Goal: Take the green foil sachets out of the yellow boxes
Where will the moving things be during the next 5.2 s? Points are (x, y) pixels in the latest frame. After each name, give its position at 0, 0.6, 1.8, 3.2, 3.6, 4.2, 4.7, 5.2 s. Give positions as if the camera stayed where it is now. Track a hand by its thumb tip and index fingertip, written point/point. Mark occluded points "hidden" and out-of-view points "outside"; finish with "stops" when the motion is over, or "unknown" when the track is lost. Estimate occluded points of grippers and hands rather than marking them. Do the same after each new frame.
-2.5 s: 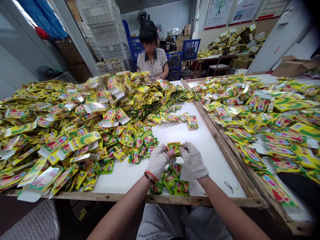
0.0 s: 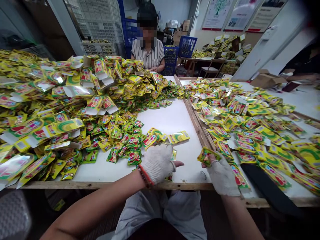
yellow box: hidden (167, 157) (163, 162) hidden hidden hidden hidden hidden
bunch of green and yellow foil sachets: (207, 157) (198, 157) hidden hidden hidden hidden hidden hidden
bunch of green and yellow foil sachets: hidden hidden hidden hidden hidden (151, 167) (158, 164) (166, 154)
left hand: (178, 160)/(171, 151) (165, 162)/(170, 148) (160, 169)/(162, 151) (108, 143)/(106, 137) (102, 149)/(101, 150) (148, 160)/(144, 160) (158, 154)/(153, 149) (152, 143)/(148, 133)
right hand: (210, 155)/(205, 155) (202, 152)/(199, 156) (172, 158)/(166, 156) unknown

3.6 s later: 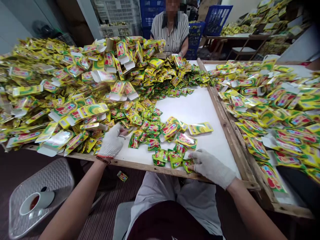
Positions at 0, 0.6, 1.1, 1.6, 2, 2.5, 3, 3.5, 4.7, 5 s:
yellow box: (170, 129) (170, 129) (170, 129) (177, 126) (175, 143) (174, 152) (175, 159) (177, 157) (179, 157) (182, 159)
bunch of green and yellow foil sachets: hidden (174, 153) (180, 152) (190, 143) (189, 149) (193, 150) (194, 158) (190, 154) hidden hidden
left hand: (127, 132)/(126, 133) (171, 146)/(166, 146) (181, 142)/(176, 137) (176, 130)/(170, 120) (170, 130)/(171, 130) (172, 158)/(174, 142) (173, 165)/(179, 149) (173, 162)/(178, 144) (174, 163)/(181, 145) (178, 162)/(185, 145)
right hand: (192, 164)/(190, 159) (180, 150)/(180, 150) (186, 151)/(185, 143) (195, 142)/(191, 139) (190, 152)/(185, 149) (196, 148)/(195, 142) (194, 154)/(189, 150) (190, 152)/(188, 147) (187, 157)/(182, 158) (180, 160)/(178, 164)

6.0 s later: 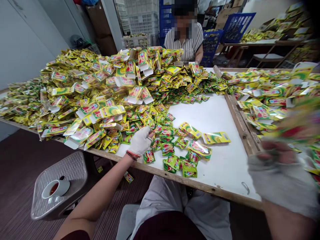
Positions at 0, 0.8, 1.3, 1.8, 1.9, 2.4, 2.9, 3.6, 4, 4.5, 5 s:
yellow box: (199, 149) (199, 149) (199, 149) (208, 151) (206, 150) (201, 145) (193, 154) (196, 165) (198, 166) (196, 163) (195, 159)
bunch of green and yellow foil sachets: hidden (175, 151) (182, 158) (222, 167) (234, 163) (213, 157) (220, 157) (210, 162) (211, 161) hidden hidden
left hand: (154, 136)/(154, 134) (161, 143)/(160, 145) (185, 157)/(183, 155) (212, 157)/(210, 155) (205, 158)/(210, 150) (202, 137)/(191, 130) (192, 163)/(190, 149) (189, 167)/(194, 156) (194, 173)/(196, 160) (189, 168)/(194, 153) (195, 163)/(190, 152)
right hand: (277, 151)/(261, 147) (180, 150)/(184, 153) (190, 155)/(191, 157) (222, 166)/(219, 162) (236, 163)/(233, 161) (214, 156)/(211, 153) (223, 154)/(221, 155) (208, 160)/(208, 157) (212, 159)/(211, 158) (209, 167)/(201, 167) (203, 163)/(204, 173)

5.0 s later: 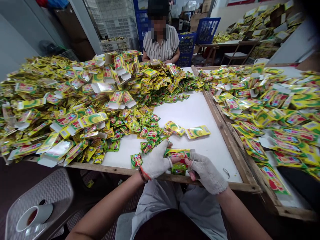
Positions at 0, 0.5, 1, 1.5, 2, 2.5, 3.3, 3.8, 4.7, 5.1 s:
yellow box: (178, 155) (276, 100) hidden hidden hidden hidden hidden hidden hidden hidden
yellow box: (175, 129) (175, 129) (175, 129) (175, 129) (175, 129) (175, 129) (172, 114) (180, 134) (181, 156) (183, 158)
bunch of green and yellow foil sachets: hidden hidden hidden (177, 147) (177, 152) (190, 148) (196, 145) (190, 144) (188, 154) hidden
left hand: (178, 160)/(174, 149) (140, 127)/(140, 124) (132, 133)/(132, 130) (151, 139)/(148, 135) (176, 148)/(179, 146) (180, 137)/(182, 131) (177, 122)/(174, 111) (179, 141)/(172, 123) (176, 162)/(178, 151) (173, 162)/(180, 148)
right hand: (185, 158)/(188, 167) (239, 131)/(223, 125) (168, 134)/(167, 134) (181, 147)/(180, 145) (181, 152)/(177, 150) (191, 144)/(189, 144) (199, 141)/(196, 140) (195, 140)/(191, 142) (189, 149)/(186, 149) (190, 154)/(187, 155)

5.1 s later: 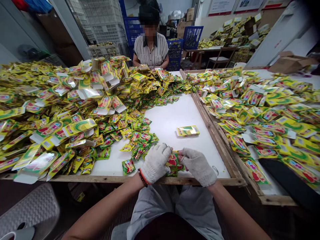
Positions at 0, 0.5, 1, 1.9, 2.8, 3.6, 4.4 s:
yellow box: (173, 160) (171, 159) (218, 112) hidden hidden hidden hidden
yellow box: (187, 131) (187, 131) (187, 131) (187, 131) (188, 131) (173, 146) (175, 153)
bunch of green and yellow foil sachets: hidden hidden hidden (155, 142) (195, 149) (193, 150) (187, 152)
left hand: (165, 165)/(171, 150) (174, 165)/(170, 148) (133, 143)/(130, 142) (127, 144)/(120, 144) (185, 139)/(183, 134) (180, 153)/(172, 121) (169, 159)/(174, 146)
right hand: (180, 155)/(178, 156) (174, 159)/(173, 164) (211, 131)/(199, 134) (153, 146)/(153, 144) (194, 147)/(193, 147) (193, 147)/(188, 144) (187, 152)/(183, 148)

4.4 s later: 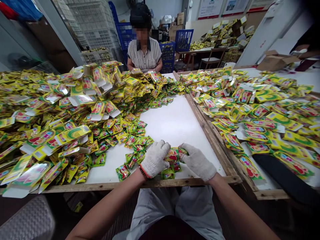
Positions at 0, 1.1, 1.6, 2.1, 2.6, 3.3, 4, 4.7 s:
handful of yellow foil sachets: hidden hidden hidden hidden (145, 87) (164, 103) (177, 122) (177, 122)
left hand: (165, 162)/(169, 148) (173, 164)/(171, 146) (168, 155)/(165, 150) (138, 113)/(139, 108) (143, 87)/(144, 84) (159, 107)/(164, 103) (153, 105)/(145, 95) (156, 106)/(150, 99)
right hand: (182, 153)/(178, 149) (174, 162)/(172, 165) (175, 155)/(177, 160) unknown

